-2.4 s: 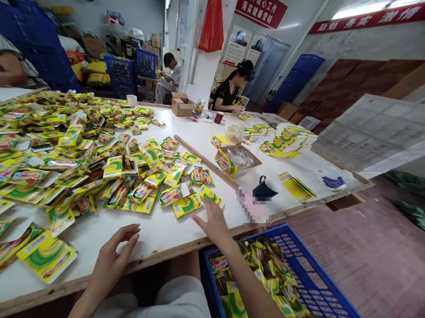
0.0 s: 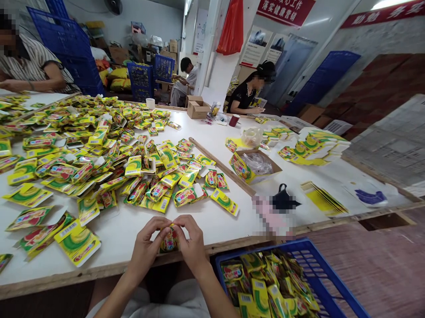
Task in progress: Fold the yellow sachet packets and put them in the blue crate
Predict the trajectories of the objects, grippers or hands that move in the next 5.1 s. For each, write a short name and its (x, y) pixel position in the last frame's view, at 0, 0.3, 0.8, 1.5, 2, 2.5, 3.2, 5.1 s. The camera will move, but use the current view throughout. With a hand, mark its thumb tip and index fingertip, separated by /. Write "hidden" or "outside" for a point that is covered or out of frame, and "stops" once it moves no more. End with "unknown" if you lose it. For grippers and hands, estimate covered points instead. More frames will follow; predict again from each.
yellow sachet packet: (168, 238) (185, 237) hidden hidden hidden hidden hidden hidden
yellow sachet packet: (187, 196) (187, 196) (187, 196) (168, 235) (163, 240) (164, 240) (167, 243) hidden
left hand: (169, 227)/(171, 226) (168, 234)/(172, 221) (180, 234)/(185, 228) (167, 232)/(167, 217) (162, 232)/(167, 225) (162, 228)/(165, 223) (164, 243)/(172, 235) (133, 209)/(132, 190)
right hand: (176, 225)/(172, 225) (198, 229)/(193, 231) (192, 201)/(195, 193) (178, 225)/(176, 222) (172, 229)/(167, 228) (172, 224)/(169, 224) (175, 235)/(171, 238) (156, 213)/(157, 199)

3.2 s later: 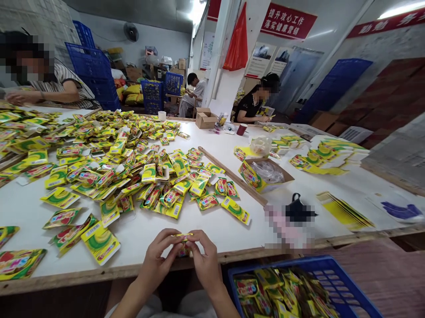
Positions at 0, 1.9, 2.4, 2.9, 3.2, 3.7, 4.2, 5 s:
yellow sachet packet: hidden (172, 205) (182, 217) (181, 236) (178, 242) (177, 246) (177, 242) (183, 244)
yellow sachet packet: hidden (147, 204) (149, 214) stops
left hand: (180, 247)/(187, 239) (149, 214)/(148, 196) (160, 232)/(151, 210) (171, 239)/(167, 222) (172, 241)/(176, 228) (174, 238)/(178, 233) (175, 228)/(177, 226) (170, 238)/(174, 228)
right hand: (190, 240)/(186, 242) (171, 218)/(171, 205) (178, 225)/(187, 209) (178, 242)/(187, 222) (185, 235)/(183, 230) (182, 236)/(178, 233) (183, 226)/(180, 230) (197, 233)/(189, 234)

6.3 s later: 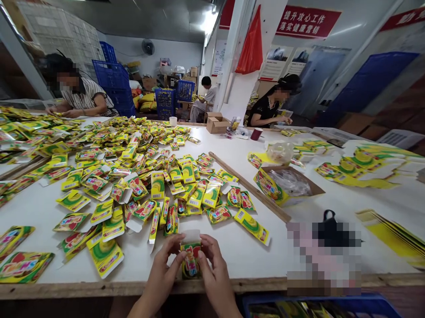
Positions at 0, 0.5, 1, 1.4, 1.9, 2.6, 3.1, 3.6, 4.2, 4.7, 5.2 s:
yellow sachet packet: (191, 261) (192, 260) (192, 259) (192, 260) (281, 294) hidden hidden hidden hidden hidden hidden
yellow sachet packet: (154, 224) (154, 224) (154, 224) (154, 224) (154, 224) (178, 259) (191, 261) (189, 262) (190, 261) (190, 262) hidden
left hand: (184, 251)/(185, 236) (188, 249)/(190, 234) (191, 248)/(195, 243) (192, 247)/(196, 245) (161, 236)/(157, 222) (172, 246)/(178, 243) (186, 255)/(187, 239) (187, 247)/(190, 241) (188, 243)/(190, 241) (187, 252)/(191, 246) (156, 217)/(150, 210)
right hand: (201, 250)/(199, 236) (202, 243)/(200, 237) (199, 246)/(195, 244) (198, 245)/(195, 245) (270, 269)/(269, 269) (191, 265)/(179, 247) (201, 253)/(197, 243) (197, 246)/(193, 243) (197, 241)/(194, 241) (199, 249)/(196, 248) (251, 279)/(250, 279)

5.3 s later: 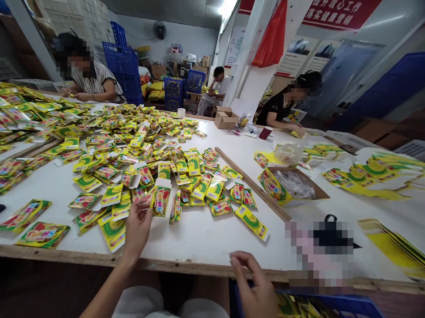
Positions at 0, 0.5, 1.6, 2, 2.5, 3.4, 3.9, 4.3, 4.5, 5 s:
yellow sachet packet: (160, 200) (186, 246) (189, 245) (189, 246) hidden hidden hidden hidden hidden hidden
yellow sachet packet: (175, 208) (175, 208) (175, 208) (175, 208) (172, 207) (193, 243) (193, 247) (192, 246) (192, 248) hidden
yellow sachet packet: (151, 197) (151, 197) (151, 197) (151, 197) (151, 197) (151, 197) (151, 197) (151, 197) (151, 197) (164, 210)
left hand: (155, 207)/(150, 202) (183, 242)/(188, 230) (191, 228)/(192, 228) (187, 235)/(193, 233) (174, 213)/(169, 201) (189, 237)/(189, 225) (192, 234)/(193, 230) (191, 232)/(193, 232) (188, 238)/(193, 235) (163, 221)/(162, 203)
right hand: (232, 259)/(230, 257) (197, 245)/(195, 230) (197, 226)/(194, 230) (196, 234)/(192, 233) (272, 277)/(270, 276) (204, 231)/(200, 227) (200, 235)/(196, 233) (201, 230)/(197, 231) (203, 238)/(197, 237) (256, 271)/(250, 269)

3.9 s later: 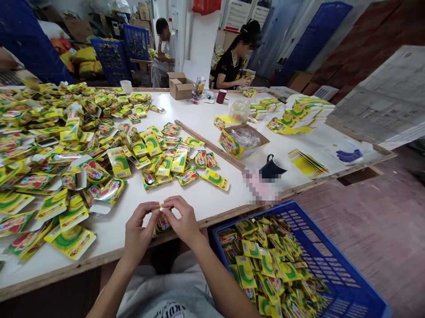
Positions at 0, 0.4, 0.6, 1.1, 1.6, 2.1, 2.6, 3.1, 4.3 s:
yellow sachet packet: (110, 192) (110, 192) (110, 192) (128, 199) (160, 219) (157, 221) (158, 221) (158, 222) hidden
yellow sachet packet: (215, 179) (215, 179) (215, 179) (215, 179) (215, 179) (215, 179) (215, 179) (215, 179) (168, 215)
left hand: (158, 210)/(159, 206) (157, 209)/(159, 208) (155, 215)/(160, 211) (127, 210)/(120, 194) (152, 216)/(145, 207) (150, 214)/(153, 208) (151, 209)/(154, 205) (152, 213)/(154, 205) (164, 217)/(163, 204)
right hand: (164, 208)/(161, 208) (165, 204)/(161, 206) (168, 210)/(163, 211) (215, 217)/(212, 217) (166, 214)/(170, 203) (160, 206)/(157, 208) (158, 205)/(156, 205) (159, 208)/(155, 207) (171, 210)/(173, 201)

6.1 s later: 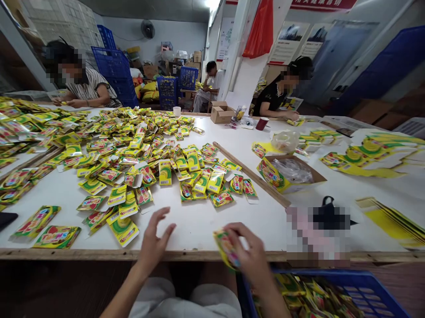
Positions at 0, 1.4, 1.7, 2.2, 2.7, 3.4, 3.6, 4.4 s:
yellow sachet packet: hidden (171, 229) (178, 225) (190, 237) (190, 236) (189, 238) (191, 237) hidden
left hand: (170, 221)/(169, 209) (157, 234)/(166, 218) (172, 232)/(176, 222) (186, 233)/(188, 217) (186, 230)/(188, 221) (188, 227)/(191, 222) (189, 225)/(192, 223) (172, 212)/(175, 201)
right hand: (228, 233)/(224, 236) (188, 239)/(176, 221) (188, 226)/(184, 227) (200, 225)/(192, 223) (199, 225)/(195, 226) (195, 226)/(191, 223) (196, 224)/(194, 223) (271, 254)/(271, 258)

